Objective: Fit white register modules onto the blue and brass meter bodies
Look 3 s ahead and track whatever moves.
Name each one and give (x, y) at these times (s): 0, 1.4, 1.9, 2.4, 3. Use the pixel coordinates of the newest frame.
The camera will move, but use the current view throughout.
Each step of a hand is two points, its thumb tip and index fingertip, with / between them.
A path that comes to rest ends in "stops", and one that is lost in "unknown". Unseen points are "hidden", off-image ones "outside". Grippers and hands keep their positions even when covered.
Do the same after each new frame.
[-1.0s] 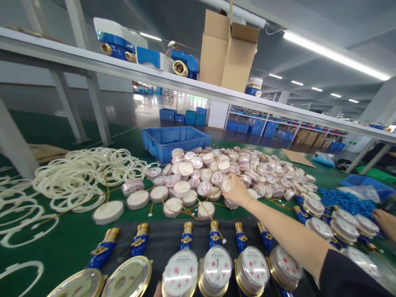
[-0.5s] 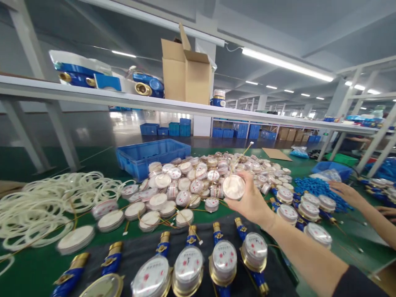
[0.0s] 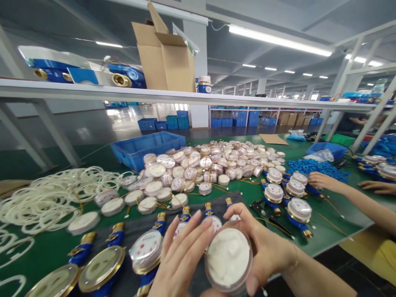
white round register module with wire: (228, 259) (239, 251) (161, 269) (90, 271) outside
right hand: outside/(229, 219) (272, 266)/(225, 228) (169, 282)/(169, 233) (76, 279)/(84, 259) outside/(72, 285)

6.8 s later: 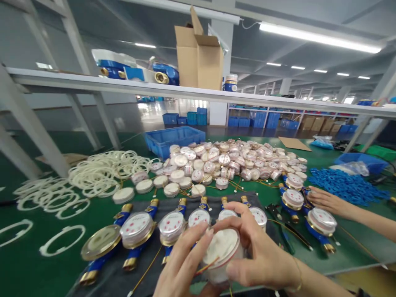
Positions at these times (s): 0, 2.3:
white round register module with wire: (222, 252) (232, 241)
right hand: (230, 277)/(227, 209) (242, 259)/(245, 215)

